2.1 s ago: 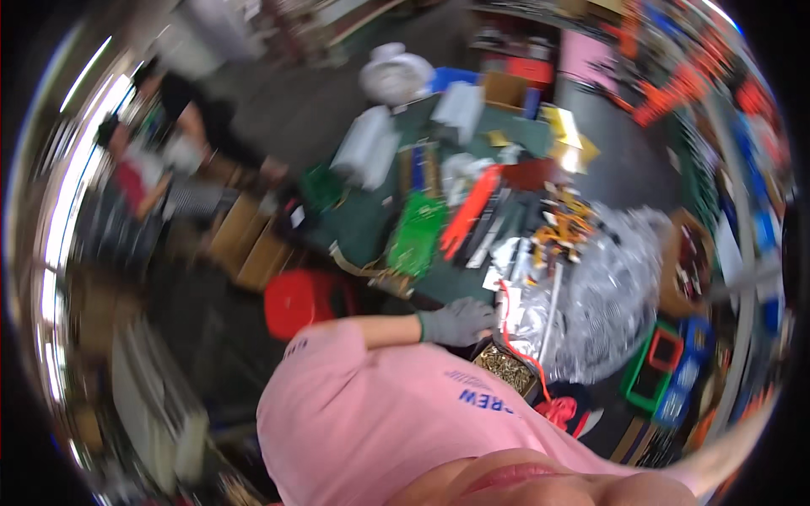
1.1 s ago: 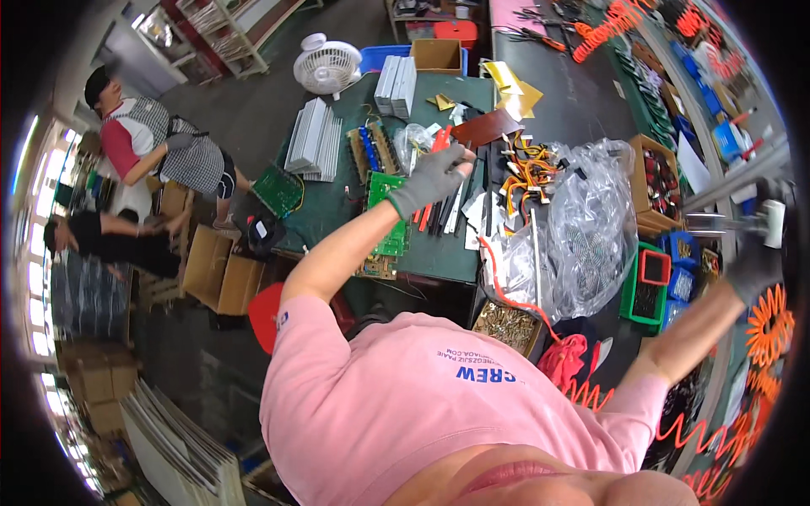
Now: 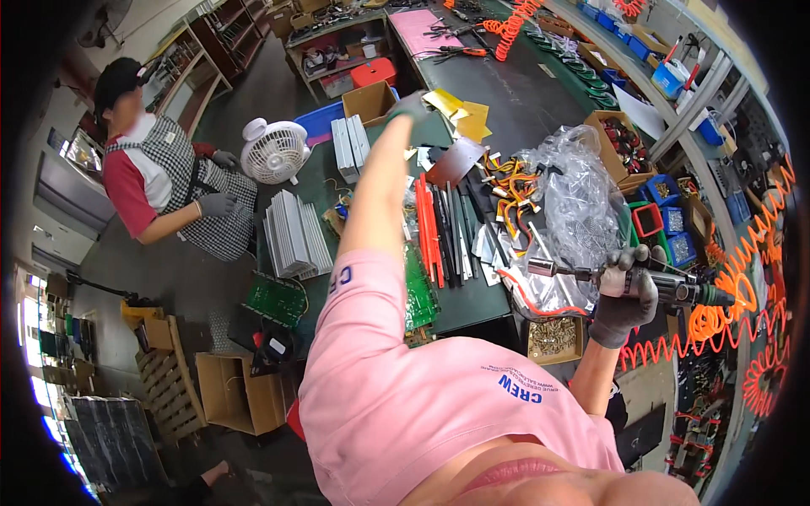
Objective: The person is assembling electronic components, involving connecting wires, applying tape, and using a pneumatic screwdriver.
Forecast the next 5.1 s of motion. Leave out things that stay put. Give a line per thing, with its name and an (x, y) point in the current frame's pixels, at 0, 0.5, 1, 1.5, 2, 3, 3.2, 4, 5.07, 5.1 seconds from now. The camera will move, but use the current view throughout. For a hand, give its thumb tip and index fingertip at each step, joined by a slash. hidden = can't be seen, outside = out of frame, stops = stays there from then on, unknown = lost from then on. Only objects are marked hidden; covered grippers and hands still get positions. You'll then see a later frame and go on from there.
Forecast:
pneumatic screwdriver: (639, 285) (615, 225) (556, 233) (496, 247) (494, 262) (503, 283) (507, 290) (424, 254) (454, 312) (456, 314)
metal socket bit: (542, 267) (521, 226) (481, 227) (442, 195) (465, 190) (482, 212) (488, 216) (683, 309) hidden hidden
left hand: (403, 112)/(399, 94) (531, 192)/(536, 193) (487, 233)/(511, 237) (455, 213)/(476, 215) (460, 214)/(478, 217) (481, 226)/(500, 237) (487, 232)/(504, 246) (396, 220)/(414, 219) (406, 287)/(419, 284) (409, 290)/(422, 287)
right hand: (642, 277)/(652, 236) (619, 214)/(622, 187) (555, 225)/(562, 203) (496, 296)/(494, 281) (530, 197)/(524, 179) (473, 197)/(478, 212) (479, 197)/(479, 213) (692, 306)/(676, 291) (568, 357)/(564, 353) (560, 344)/(555, 339)

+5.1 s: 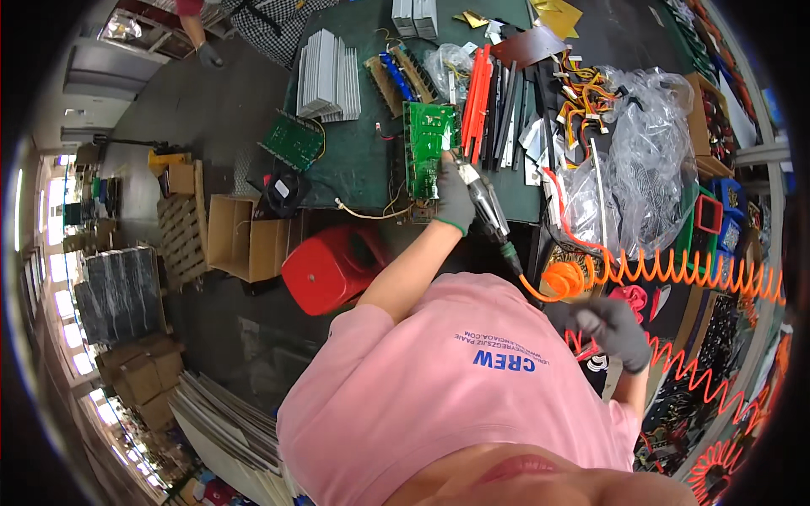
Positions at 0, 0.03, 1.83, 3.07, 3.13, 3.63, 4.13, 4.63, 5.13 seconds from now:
pneumatic screwdriver: (482, 199) (483, 202) (445, 239) (446, 222) (450, 223) (454, 235) (460, 230) (459, 230) (444, 231)
large green circuit board: (429, 148) (429, 148) (387, 104) (229, 91) (227, 81) hidden hidden hidden hidden
circuit board with yellow transformers: (424, 206) (424, 206) (424, 206) (424, 206) (424, 206) (424, 206) (424, 206) (429, 172) (338, 123)
left hand: (439, 151)/(456, 153) (442, 155)/(458, 158) (392, 223)/(410, 214) (394, 202)/(413, 194) (400, 204)/(418, 196) (399, 205)/(419, 199) (410, 206)/(428, 201) (406, 207)/(427, 200) (393, 209)/(410, 200)
right hand: (579, 313)/(576, 306) (578, 293)/(575, 285) (411, 87)/(405, 83) (231, 61)/(236, 66) (234, 53)/(239, 53) (238, 16)/(251, 16) (370, 136)/(348, 126) (439, 168)/(423, 172) (378, 107)/(364, 90)

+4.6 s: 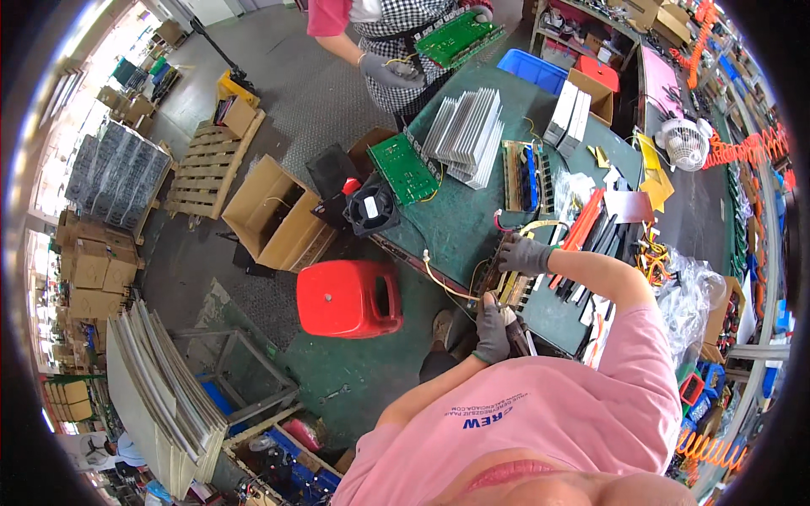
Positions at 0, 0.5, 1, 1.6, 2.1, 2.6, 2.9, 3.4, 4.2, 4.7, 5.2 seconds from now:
pneumatic screwdriver: (516, 334) (514, 333) (514, 329) (517, 330) (515, 327) (513, 324) (511, 323) (520, 324) (511, 324) (506, 319) (512, 316)
circuit board with yellow transformers: (513, 272) (499, 198) (448, 61) hidden hidden hidden hidden hidden hidden hidden hidden
circuit board with blue components: (528, 177) (528, 177) (528, 177) (528, 177) (519, 174) (544, 172) (542, 149) (513, 81) (515, 34) (515, 8) (515, 8)
small green circuit board with yellow wire: (405, 168) (405, 168) (405, 168) (405, 168) (405, 168) (405, 168) (405, 168) (405, 168) (395, 162) (386, 166) (393, 85)
left hand: (482, 294)/(499, 295) (482, 294)/(494, 291) (477, 291)/(489, 289) (481, 289)/(494, 287) (482, 279)/(495, 280) (481, 282)/(487, 286) (479, 285)/(490, 285) (485, 285)/(497, 284) (481, 289)/(494, 285) (476, 283)/(487, 281) (479, 281)/(489, 279)
right hand: (516, 270)/(501, 267) (524, 201)/(521, 179) (453, 58)/(464, 53) (454, 50)/(464, 54) (499, 162)/(501, 152) (538, 150)/(527, 137) (560, 159)/(557, 154) (518, 71)/(519, 76) (385, 187)/(394, 185) (382, 165)/(385, 165) (394, 63)/(391, 69)

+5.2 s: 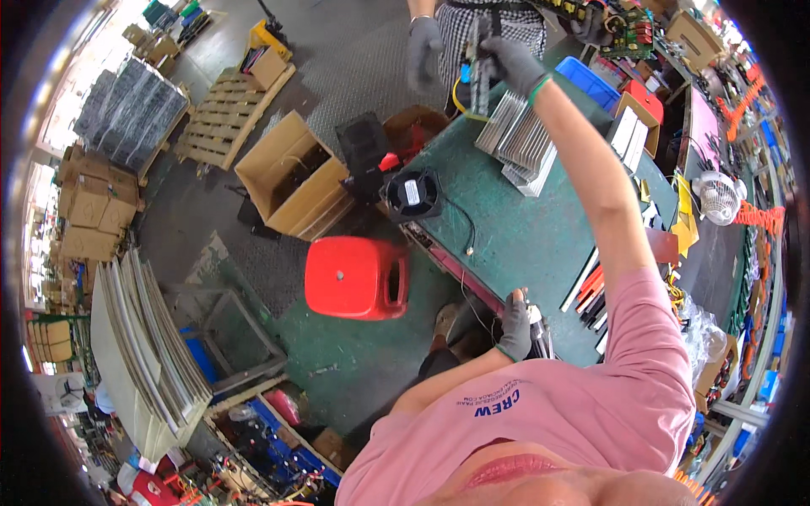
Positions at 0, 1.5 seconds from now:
pneumatic screwdriver: (538, 334) (571, 328)
left hand: (514, 292)/(522, 291) (596, 262)/(599, 275)
right hand: (486, 42)/(481, 48) (664, 422)/(668, 406)

